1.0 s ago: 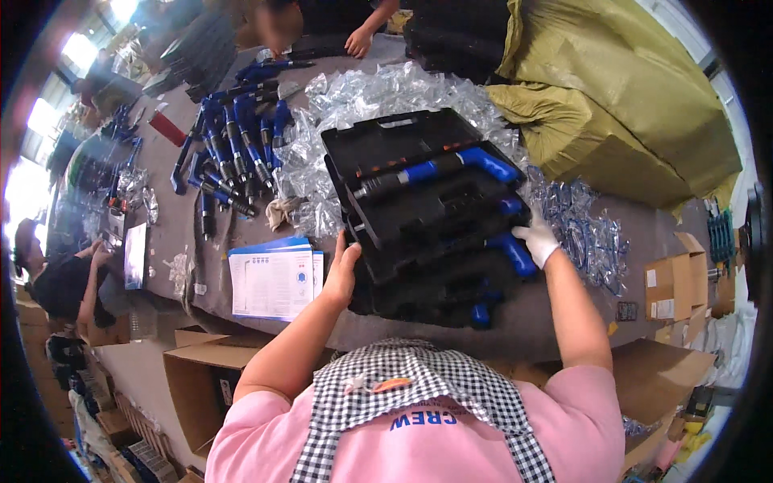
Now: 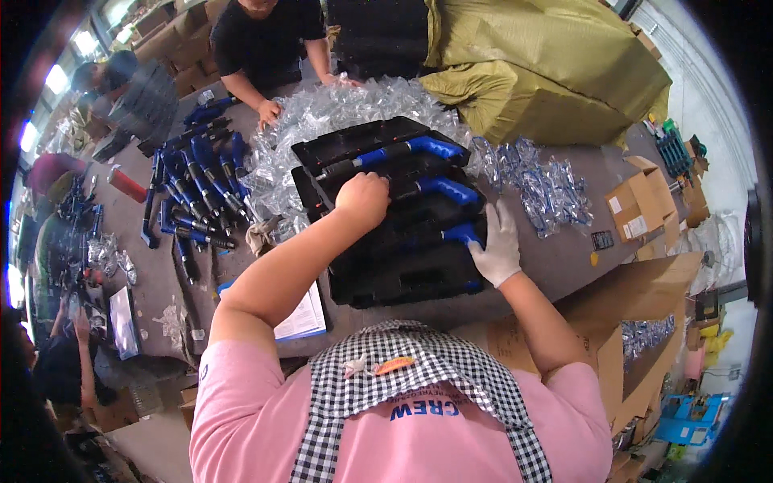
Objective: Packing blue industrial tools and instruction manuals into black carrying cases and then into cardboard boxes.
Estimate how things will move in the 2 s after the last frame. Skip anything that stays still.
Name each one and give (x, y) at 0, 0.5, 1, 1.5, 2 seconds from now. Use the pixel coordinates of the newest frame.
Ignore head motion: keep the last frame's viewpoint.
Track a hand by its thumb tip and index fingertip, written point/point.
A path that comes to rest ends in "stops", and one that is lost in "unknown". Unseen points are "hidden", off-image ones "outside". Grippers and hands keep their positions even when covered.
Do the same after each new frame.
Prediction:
stack of open black cases with blue tools: (393, 208) (386, 225) (395, 230) (407, 232) (389, 267)
left hand: (385, 207)/(375, 196) (383, 306)/(375, 303) (387, 330)/(378, 327) (270, 289)/(255, 274) (291, 233)/(294, 238)
right hand: (478, 238)/(491, 205) (463, 286)/(462, 285) (457, 284)/(449, 232) (444, 297)/(437, 242) (524, 202)/(529, 195)

